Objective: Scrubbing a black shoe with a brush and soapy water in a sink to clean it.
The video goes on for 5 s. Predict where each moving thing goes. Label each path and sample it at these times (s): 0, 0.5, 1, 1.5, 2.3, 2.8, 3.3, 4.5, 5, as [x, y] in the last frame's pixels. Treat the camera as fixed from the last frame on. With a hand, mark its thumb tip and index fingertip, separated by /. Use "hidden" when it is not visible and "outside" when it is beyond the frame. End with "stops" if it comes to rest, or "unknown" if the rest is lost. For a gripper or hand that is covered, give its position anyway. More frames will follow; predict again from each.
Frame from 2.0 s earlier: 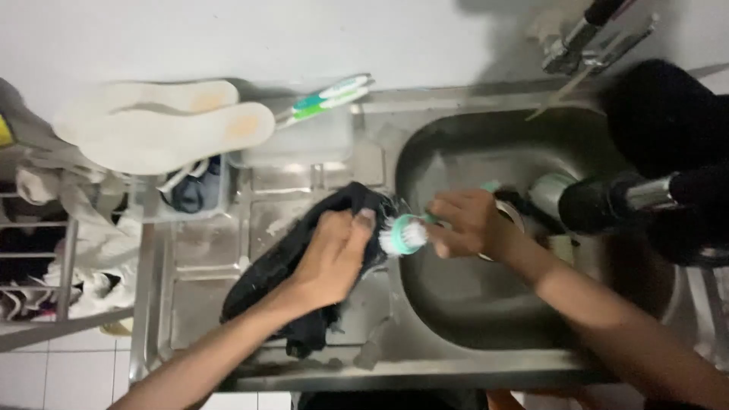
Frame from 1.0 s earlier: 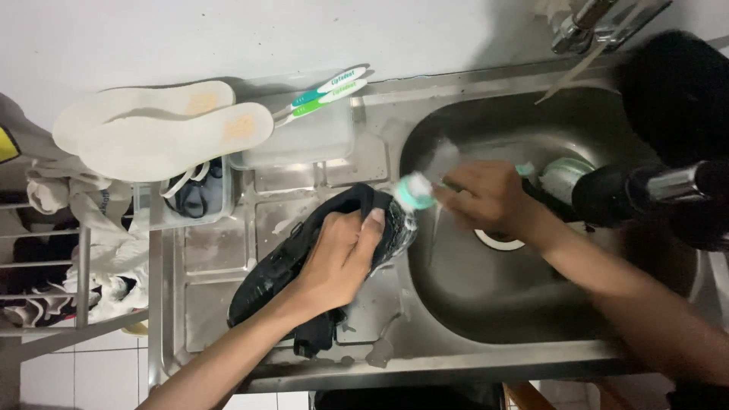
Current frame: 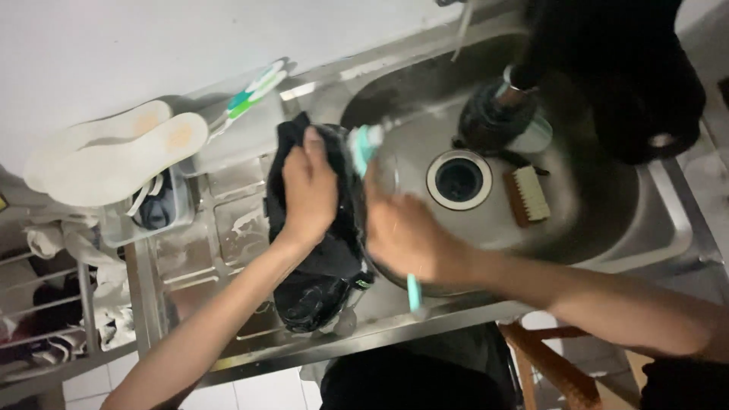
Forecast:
black shoe: [319, 237] [319, 235] [318, 233] [312, 232] [284, 227] [280, 231] [273, 234] [278, 242] [275, 281]
teal long-handled brush: [385, 211] [385, 216] [384, 262] [384, 280] [405, 198] [412, 206] [415, 153] [393, 167] [373, 192]
left hand: [312, 136]/[326, 166] [314, 137]/[332, 157] [303, 136]/[321, 161] [292, 141]/[324, 157] [340, 154]/[335, 197] [334, 153]/[337, 199] [346, 157]/[341, 199] [370, 268]/[345, 230] [374, 311]/[379, 293]
right hand: [373, 228]/[366, 166] [376, 228]/[365, 164] [378, 281]/[362, 218] [363, 273]/[357, 256] [382, 221]/[384, 202] [393, 235]/[380, 162] [395, 153]/[387, 119] [386, 173]/[386, 179] [357, 198]/[358, 196]

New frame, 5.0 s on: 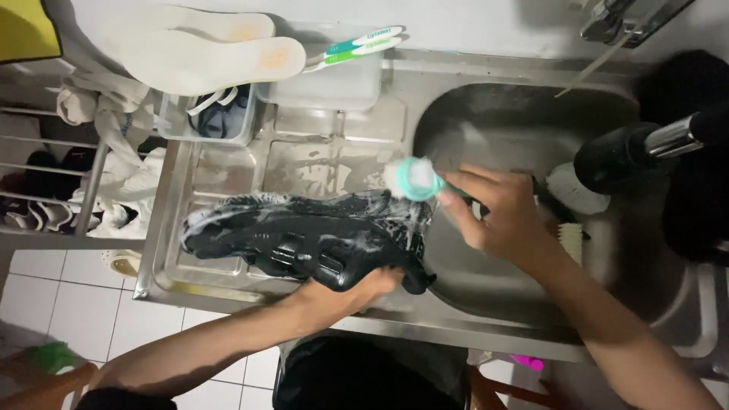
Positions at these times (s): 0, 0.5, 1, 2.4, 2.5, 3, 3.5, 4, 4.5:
black shoe: [310, 237] [305, 225] [308, 215] [329, 231] [329, 233] [338, 253] [329, 248] [338, 246] [336, 238]
teal long-handled brush: [456, 189] [451, 200] [456, 202] [480, 179] [488, 178] [474, 189] [418, 207] [432, 226] [539, 231]
left hand: [397, 303]/[403, 288] [402, 292]/[365, 293] [399, 255]/[358, 282] [397, 287]/[430, 291] [327, 284]/[403, 298] [390, 294]/[435, 289] [341, 237]/[404, 236] [326, 229]/[391, 236] [339, 242]/[400, 252]
right hand: [440, 188]/[435, 187] [443, 212]/[439, 194] [444, 223]/[456, 218] [450, 178]/[480, 191] [465, 174]/[482, 185] [443, 192]/[470, 202] [384, 213]/[347, 202] [409, 228]/[366, 205] [545, 226]/[468, 204]

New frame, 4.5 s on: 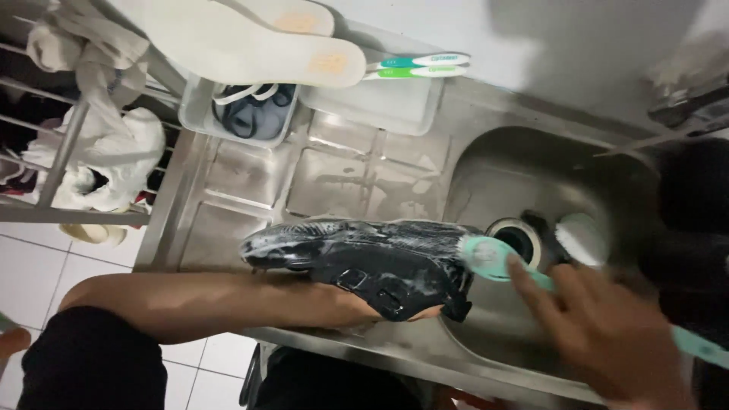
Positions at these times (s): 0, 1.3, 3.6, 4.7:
black shoe: [364, 264] [356, 247] [340, 246] [333, 244]
teal long-handled brush: [581, 298] [530, 254] [515, 266] [399, 212]
left hand: [365, 268]/[434, 292] [399, 264]/[398, 265] [398, 274]/[386, 269] [415, 248]/[394, 254]
right hand: [582, 291]/[512, 257] [505, 256]/[454, 229] [487, 258]/[436, 232] [337, 231]/[291, 205]

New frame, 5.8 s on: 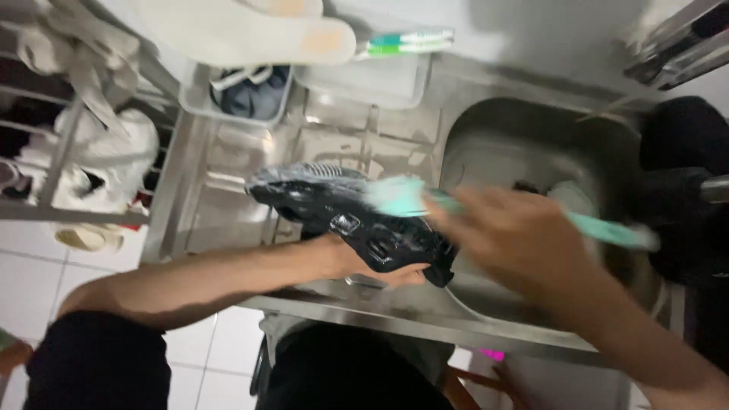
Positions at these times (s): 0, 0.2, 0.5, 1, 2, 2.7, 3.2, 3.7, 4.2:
black shoe: [353, 219] [365, 217] [349, 219] [352, 215] [356, 217] [345, 209] [366, 211] [381, 208] [387, 202]
teal long-handled brush: [501, 216] [597, 258] [491, 222] [512, 223] [591, 254] [566, 249] [494, 207] [488, 269] [493, 242]
left hand: [400, 232]/[412, 225] [416, 255]/[406, 236] [417, 266]/[408, 250] [389, 234]/[410, 249] [406, 256]/[395, 251] [382, 240]/[379, 248] [456, 201]/[424, 215] [456, 179]/[438, 208] [456, 163]/[448, 193]
right hand: [471, 215]/[425, 196] [549, 242]/[513, 223] [454, 208]/[412, 198] [483, 218]/[430, 201] [576, 245]/[511, 215] [552, 235]/[495, 214] [486, 206]/[465, 168] [480, 277]/[481, 215] [475, 241]/[501, 186]

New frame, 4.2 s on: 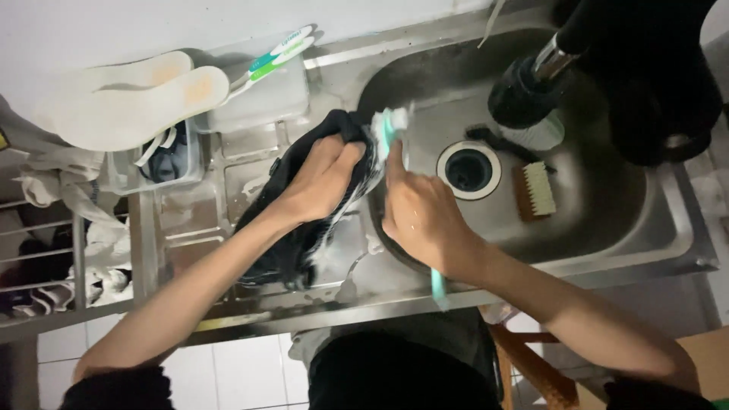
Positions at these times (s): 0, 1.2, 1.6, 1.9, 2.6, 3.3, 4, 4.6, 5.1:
black shoe: [302, 205] [304, 204] [299, 202] [295, 202] [282, 193] [287, 177] [281, 186] [283, 191] [285, 193]
teal long-handled brush: [410, 203] [383, 235] [396, 194] [389, 200] [429, 180] [417, 184] [440, 221] [420, 213] [431, 244]
left hand: [350, 143]/[360, 173] [342, 119]/[350, 143] [345, 125]/[351, 153] [344, 128]/[350, 144] [355, 155]/[340, 183] [377, 190]/[338, 194] [364, 199]/[329, 204] [367, 198]/[344, 204] [368, 190]/[339, 207]
right hand: [394, 209]/[394, 148] [364, 213]/[371, 196] [368, 201]/[376, 156] [372, 211]/[370, 192] [411, 186]/[404, 141] [396, 195]/[399, 201] [424, 218]/[410, 196] [399, 206]/[405, 209] [405, 226]/[397, 187]

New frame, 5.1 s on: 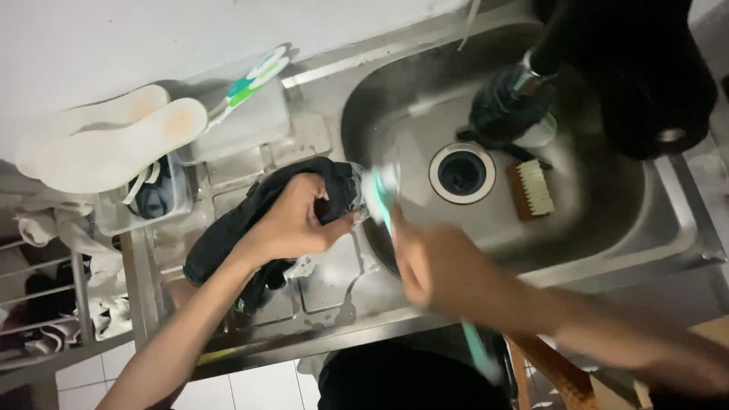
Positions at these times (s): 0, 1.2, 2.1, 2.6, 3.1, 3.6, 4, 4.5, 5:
black shoe: [268, 228] [263, 227] [258, 230] [258, 232] [256, 231] [250, 240] [260, 241] [291, 200] [288, 202]
teal long-handled brush: [424, 264] [430, 274] [422, 264] [428, 281] [423, 275] [402, 271] [385, 256] [384, 250] [369, 313]
left hand: [353, 214]/[325, 235] [345, 212]/[315, 229] [348, 214]/[312, 229] [348, 216]/[312, 235] [349, 220]/[309, 230] [342, 221]/[312, 234] [333, 219]/[344, 212] [356, 149]/[344, 148] [335, 119]/[315, 172]
right hand: [396, 247]/[385, 207] [390, 235]/[399, 254] [407, 249]/[396, 203] [411, 259]/[398, 222] [397, 262]/[396, 220] [385, 258]/[380, 223] [371, 249]/[370, 201] [369, 252]/[374, 243] [345, 294]/[353, 310]

